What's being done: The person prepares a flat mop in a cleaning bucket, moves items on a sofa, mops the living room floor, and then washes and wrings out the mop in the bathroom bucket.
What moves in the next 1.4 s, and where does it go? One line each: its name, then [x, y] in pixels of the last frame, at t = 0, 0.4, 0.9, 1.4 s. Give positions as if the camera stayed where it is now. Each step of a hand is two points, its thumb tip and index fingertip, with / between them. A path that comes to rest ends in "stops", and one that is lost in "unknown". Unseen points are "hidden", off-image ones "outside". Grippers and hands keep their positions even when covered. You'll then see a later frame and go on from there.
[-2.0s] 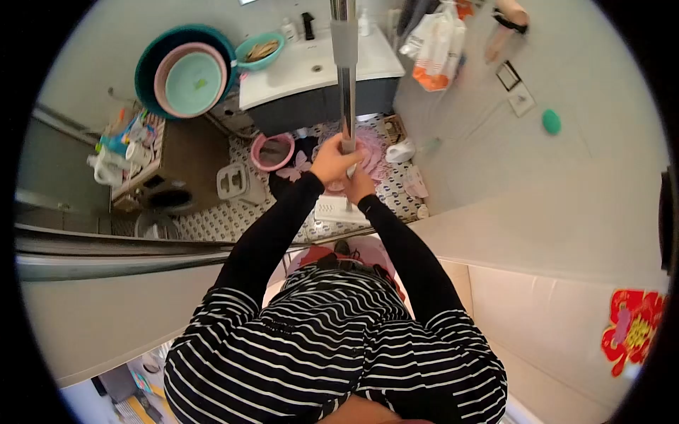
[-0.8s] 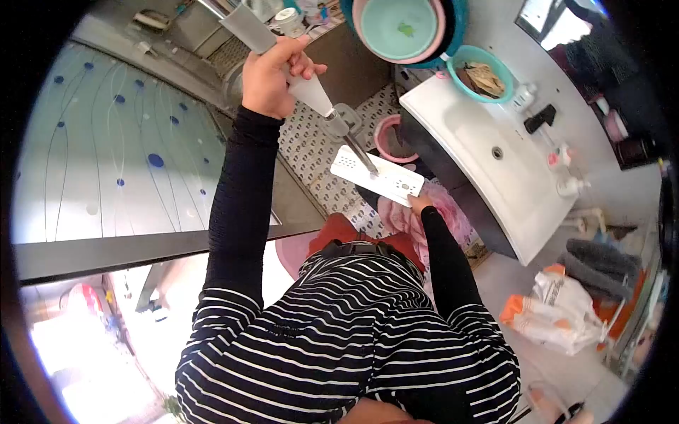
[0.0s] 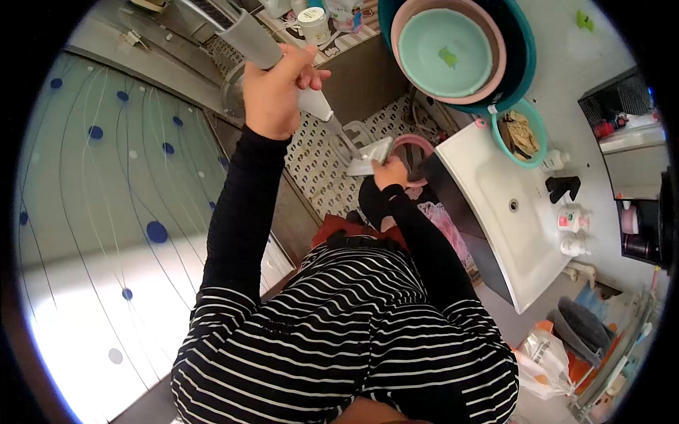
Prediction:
flat mop with gray and silver handle: [316, 106] [314, 76] [333, 43] [328, 62]
left hand: [311, 50]/[297, 73] [310, 25]/[305, 36] [347, 36]/[342, 39] [335, 73]/[337, 60]
right hand: [375, 160]/[387, 166] [351, 130]/[362, 127] outside [291, 8]/[305, 19]

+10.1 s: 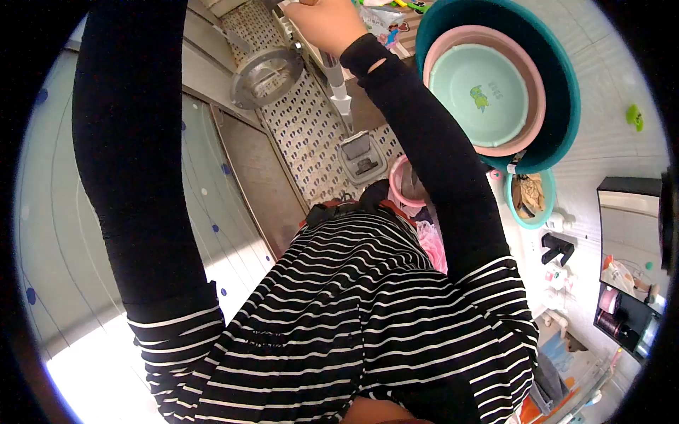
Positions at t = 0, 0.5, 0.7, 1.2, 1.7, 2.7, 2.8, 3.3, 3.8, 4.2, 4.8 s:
flat mop with gray and silver handle: hidden [343, 78] [345, 110] [338, 112] [332, 220] outside outside outside outside [186, 411] [148, 385]

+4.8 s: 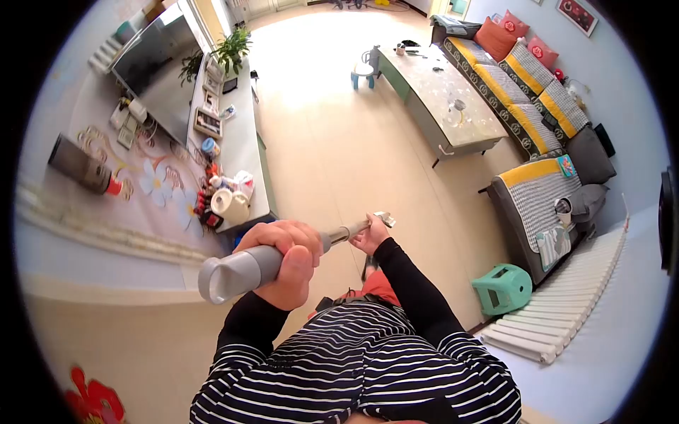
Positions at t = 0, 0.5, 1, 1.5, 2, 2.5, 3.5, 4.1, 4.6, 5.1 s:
flat mop with gray and silver handle: [348, 231] [330, 100] [302, 42] [306, 17] [298, 5] outside outside outside outside [449, 5]
left hand: [300, 247]/[292, 249] [311, 47]/[303, 55] [285, 2]/[280, 7] outside outside outside outside outside outside outside
right hand: [366, 214]/[356, 223] [331, 124]/[335, 127] [308, 69]/[310, 71] [305, 42]/[306, 43] [302, 25]/[303, 26] [325, 9]/[326, 9] outside [405, 2]/[405, 3] [432, 11]/[431, 11] [453, 23]/[452, 23]

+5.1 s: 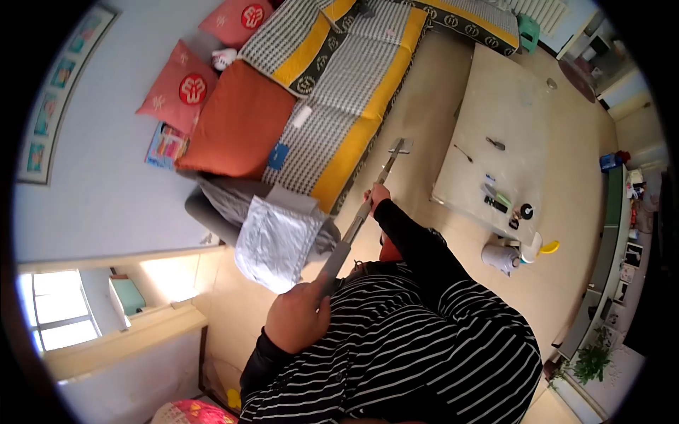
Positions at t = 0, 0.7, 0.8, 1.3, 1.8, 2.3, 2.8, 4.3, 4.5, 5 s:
flat mop with gray and silver handle: [364, 210] [384, 107] [384, 97] [386, 80] [389, 107] [373, 82] [397, 40] outside outside outside
left hand: [326, 303]/[324, 281] [375, 40]/[377, 26] [373, 24]/[372, 13] outside [382, 26]/[381, 42] [329, 29]/[324, 36] outside outside outside outside
right hand: [373, 183]/[373, 187] [379, 134]/[379, 137] [379, 127]/[379, 130] [375, 119]/[377, 119] [376, 140]/[377, 143] [380, 110]/[381, 111] [399, 71]/[401, 71] [442, 9]/[443, 11] [446, 6]/[446, 7] [442, 22]/[444, 22]

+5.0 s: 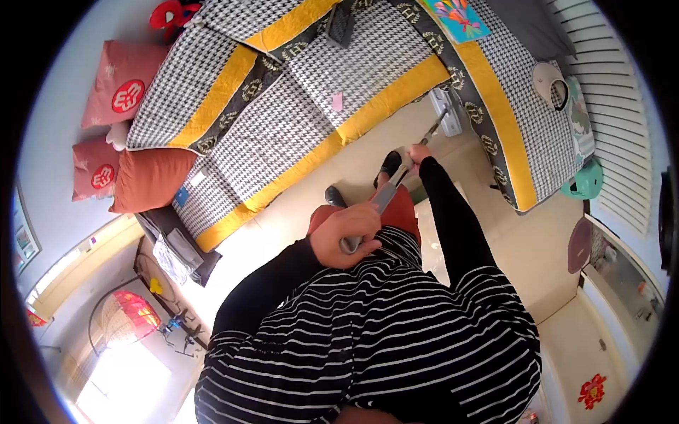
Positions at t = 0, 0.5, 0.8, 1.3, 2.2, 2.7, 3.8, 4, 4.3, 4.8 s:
flat mop with gray and silver handle: [404, 167] [286, 239] [290, 241] [399, 214] [233, 263] [207, 266] [238, 292] [253, 312] [272, 329] [269, 330]
left hand: [375, 245]/[367, 242] [241, 320]/[236, 322] [241, 328]/[234, 329] [353, 288]/[349, 285] [189, 316]/[185, 317] [160, 295]/[163, 293] [203, 335]/[209, 335] [227, 362]/[232, 361] [256, 380]/[260, 380] [264, 383]/[266, 384]
right hand: [402, 156]/[410, 156] [303, 219]/[306, 225] [309, 211]/[308, 217] [407, 185]/[407, 190] [259, 234]/[261, 243] [227, 241]/[228, 246] [260, 272]/[262, 275] [274, 295]/[275, 297] [294, 310]/[296, 310] [279, 301]/[291, 298]

